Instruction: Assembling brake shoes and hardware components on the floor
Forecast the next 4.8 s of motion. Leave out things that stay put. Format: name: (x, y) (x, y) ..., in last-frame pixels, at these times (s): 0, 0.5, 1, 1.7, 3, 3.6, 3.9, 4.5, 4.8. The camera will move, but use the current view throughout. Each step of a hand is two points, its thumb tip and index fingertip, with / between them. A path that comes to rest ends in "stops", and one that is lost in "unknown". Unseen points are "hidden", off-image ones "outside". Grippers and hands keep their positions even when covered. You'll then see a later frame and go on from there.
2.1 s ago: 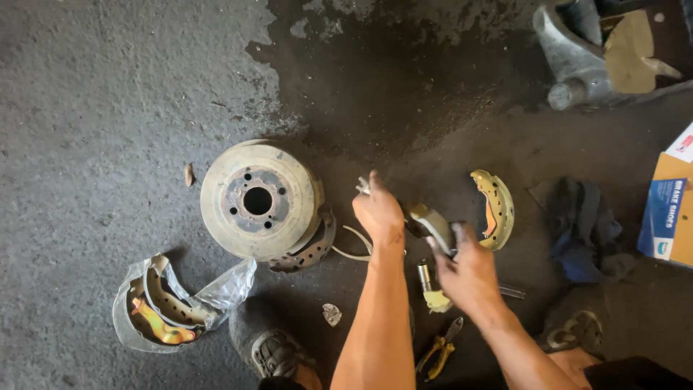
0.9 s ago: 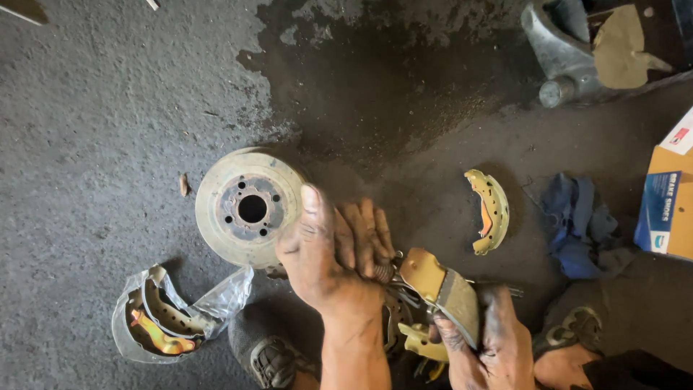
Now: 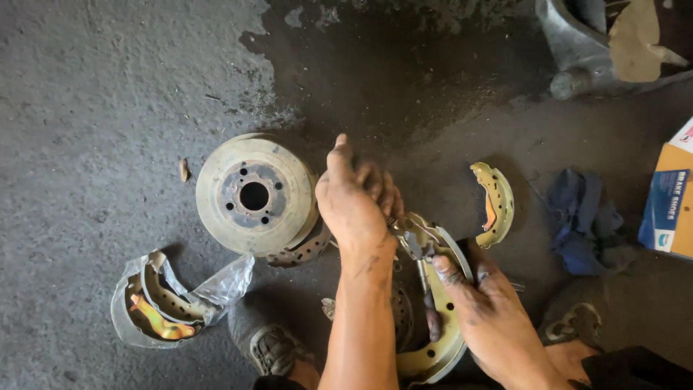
yellow brake shoe with lever: (449, 298) (442, 291) (436, 277) (468, 282) (472, 272) (488, 238) (492, 239) (467, 283) (469, 289)
brake adjuster strut with coil spring: (379, 211) (370, 215) (359, 229) (374, 236) (389, 179) (405, 143) (405, 144) (365, 211) (377, 219)
left hand: (337, 142)/(352, 191) (321, 178)/(339, 210) (298, 194)/(326, 229) (305, 185)/(317, 241) (402, 163)/(389, 156) (426, 197)/(419, 185) (419, 191)/(420, 193) (303, 149)/(345, 208) (316, 130)/(357, 197)
right hand: (437, 263)/(422, 255) (440, 254)/(434, 250) (429, 275)/(432, 264) (449, 282)/(444, 249) (453, 239)/(450, 220) (486, 203)/(475, 169) (481, 196)/(473, 160) (462, 247)/(444, 238) (448, 251)/(437, 258)

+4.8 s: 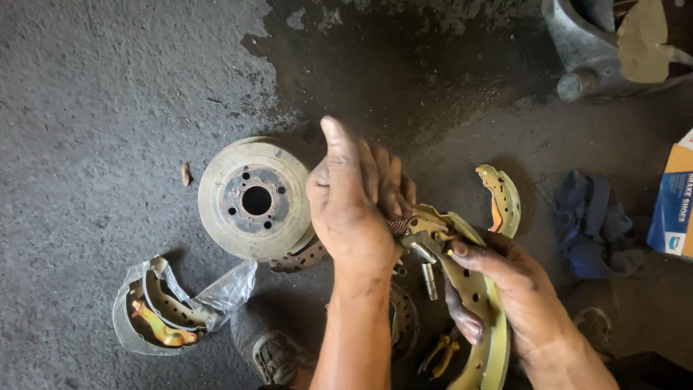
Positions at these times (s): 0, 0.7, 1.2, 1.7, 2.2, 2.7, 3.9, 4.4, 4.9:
yellow brake shoe with lever: (479, 292) (435, 296) (440, 293) (428, 287) (442, 299) (452, 308) (439, 299) (446, 305) (473, 269)
brake adjuster strut with coil spring: (390, 222) (373, 208) (372, 206) (378, 207) (385, 213) (390, 217) (385, 219) (375, 226) (397, 222)
left hand: (327, 130)/(369, 200) (342, 137)/(354, 182) (310, 157)/(352, 188) (323, 152)/(357, 173) (344, 140)/(369, 174) (343, 141)/(370, 180) (334, 177)/(361, 201) (316, 189)/(346, 220) (320, 194)/(336, 237)
right hand: (458, 253)/(445, 260) (423, 251)/(419, 259) (430, 242)/(423, 246) (421, 244)/(409, 248) (430, 258)/(427, 264) (440, 260)/(432, 275) (440, 265)/(429, 268) (445, 268)/(436, 272) (468, 243)/(459, 233)

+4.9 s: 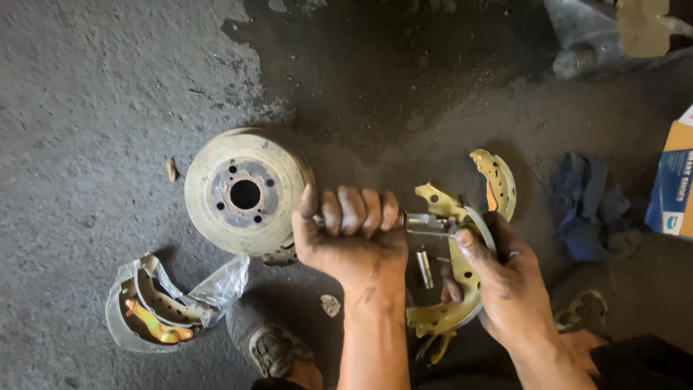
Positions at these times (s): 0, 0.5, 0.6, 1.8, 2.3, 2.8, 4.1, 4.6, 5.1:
yellow brake shoe with lever: (468, 265) (503, 225) (514, 223) (545, 232) (544, 224) (561, 232) (588, 275) (608, 278) (676, 285)
brake adjuster strut with coil spring: (388, 221) (401, 208) (414, 199) (446, 214) (452, 223) (471, 201) (502, 306) (538, 375) (563, 298)
left hand: (307, 194)/(326, 238) (319, 168)/(333, 208) (323, 159)/(349, 177) (439, 232)/(441, 218) (445, 239)/(451, 223) (460, 224)/(467, 190) (487, 345)/(493, 279) outside/(530, 341) (513, 334)/(527, 273)
right hand: (462, 239)/(454, 228) (488, 241)/(497, 197) (495, 238)/(506, 199) (549, 221)/(526, 212) (543, 230)/(536, 223) (560, 217)/(546, 209) (559, 298)/(568, 247) (554, 297)/(591, 256) (602, 293)/(646, 230)

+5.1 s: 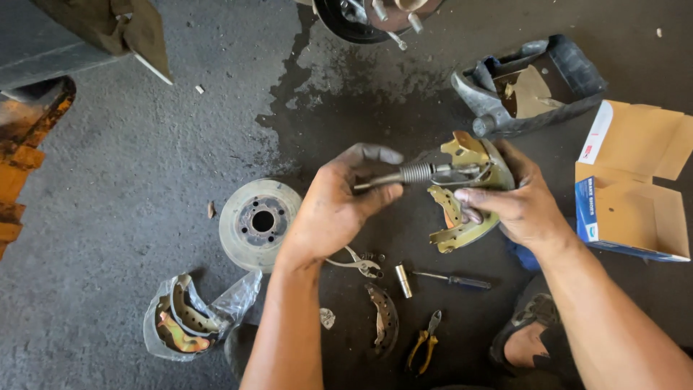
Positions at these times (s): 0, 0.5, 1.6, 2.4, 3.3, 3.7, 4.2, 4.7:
yellow brake shoe with lever: (489, 186) (460, 187) (466, 176) (465, 187) (460, 185) (457, 186) (458, 190) (479, 166)
brake adjuster strut with coil spring: (414, 173) (395, 163) (408, 162) (417, 175) (403, 179) (404, 181) (406, 181) (420, 145)
left hand: (400, 197)/(398, 166) (383, 165)/(380, 154) (413, 173)/(411, 153) (421, 190)/(411, 171) (413, 191)/(399, 182) (409, 194)/(394, 180) (411, 190)/(400, 193) (414, 164)/(410, 138)
right hand: (462, 201)/(466, 163) (429, 190)/(440, 157) (451, 182)/(450, 159) (457, 188)/(450, 170) (453, 185)/(450, 175) (450, 187)/(448, 175) (452, 190)/(449, 179) (508, 133)/(466, 131)

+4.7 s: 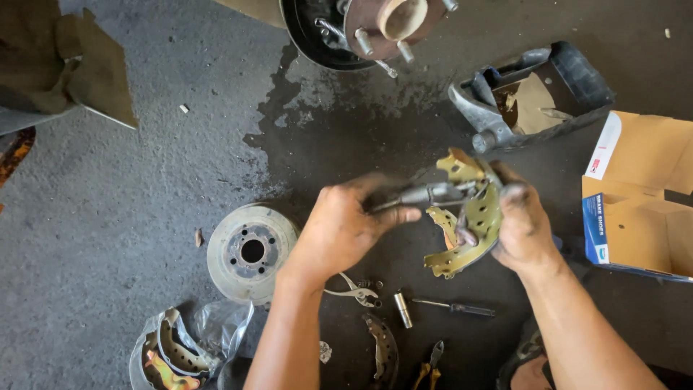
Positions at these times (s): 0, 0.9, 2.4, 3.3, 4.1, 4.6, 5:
yellow brake shoe with lever: (482, 214) (484, 138) (514, 97) (454, 185) (456, 206) (449, 204) (452, 201)
brake adjuster strut with coil spring: (415, 196) (422, 99) (477, 32) (391, 155) (405, 162) (392, 172) (391, 176)
left hand: (408, 218)/(404, 187) (369, 89)/(393, 111) (409, 61)/(405, 54) (451, 185)/(457, 173) (449, 221)/(447, 203) (441, 209)/(435, 193) (444, 215)/(434, 198)
right hand: (512, 185)/(467, 173) (496, 98)/(479, 87) (545, 45)/(506, 47) (455, 192)/(450, 166) (478, 185)/(455, 201) (473, 177)/(456, 169) (469, 178)/(463, 196)

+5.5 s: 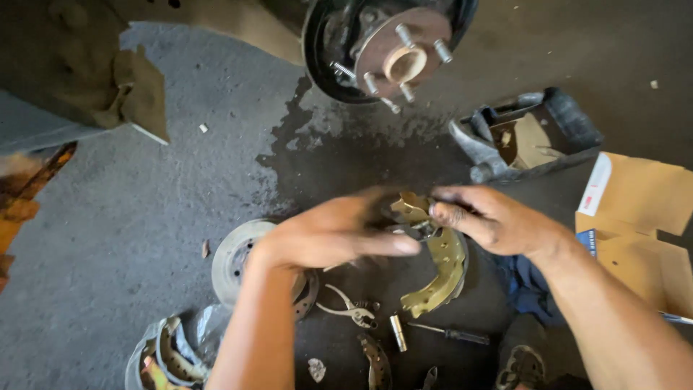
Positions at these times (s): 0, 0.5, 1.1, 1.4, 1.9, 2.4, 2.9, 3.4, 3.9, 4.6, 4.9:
yellow brake shoe with lever: (446, 249) (391, 206) (411, 191) (411, 187) (405, 177) (403, 175) (405, 176) (405, 175) (408, 176) (406, 173) (398, 167)
brake adjuster strut with coil spring: (384, 238) (375, 232) (363, 224) (362, 223) (359, 216) (357, 216) (356, 216) (356, 218) (363, 209) stops
small black spring: hidden (460, 212) (425, 224) (421, 216) (413, 215) (405, 210) (408, 212) (418, 211) (419, 209) (417, 202) (409, 202)
left hand: (399, 236)/(404, 194) (373, 188)/(355, 184) (353, 172)/(365, 175) (349, 166)/(379, 184) (345, 158)/(374, 174) (344, 149)/(363, 159) (344, 156)/(369, 158) (360, 174)/(384, 165) (386, 207)/(389, 195) (367, 197)/(380, 182) (374, 178)/(375, 190)
right hand: (439, 213)/(438, 225) (450, 198)/(444, 208) (433, 247)/(425, 219) (428, 233)/(423, 216) (418, 217)/(410, 210) (413, 209)/(404, 202) (405, 218)/(406, 205) (423, 223)/(422, 203) (430, 222)/(427, 199) (435, 223)/(423, 196) (422, 207)/(418, 200)

